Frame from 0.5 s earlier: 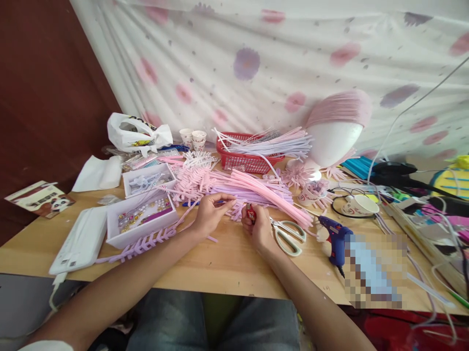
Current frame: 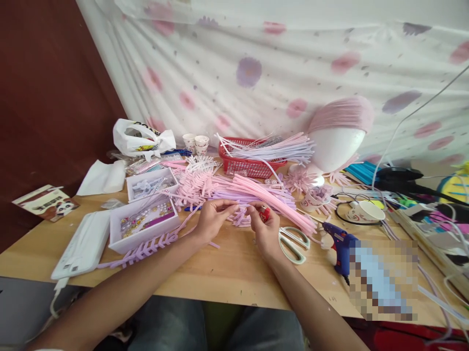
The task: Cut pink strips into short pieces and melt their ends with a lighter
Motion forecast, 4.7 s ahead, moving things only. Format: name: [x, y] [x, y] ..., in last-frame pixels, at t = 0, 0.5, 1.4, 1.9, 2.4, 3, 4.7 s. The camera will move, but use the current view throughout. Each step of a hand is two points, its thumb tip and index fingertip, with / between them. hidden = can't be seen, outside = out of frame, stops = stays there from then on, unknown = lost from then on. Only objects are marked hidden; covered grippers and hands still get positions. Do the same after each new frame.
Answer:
short pink-lilac strip: [213, 244] [213, 244] [213, 244] [213, 244] [226, 226] [241, 206] [242, 206]
left hand: [241, 207]/[239, 205] [240, 206]/[238, 206] [241, 207]/[238, 206] [229, 205]/[231, 206] unknown

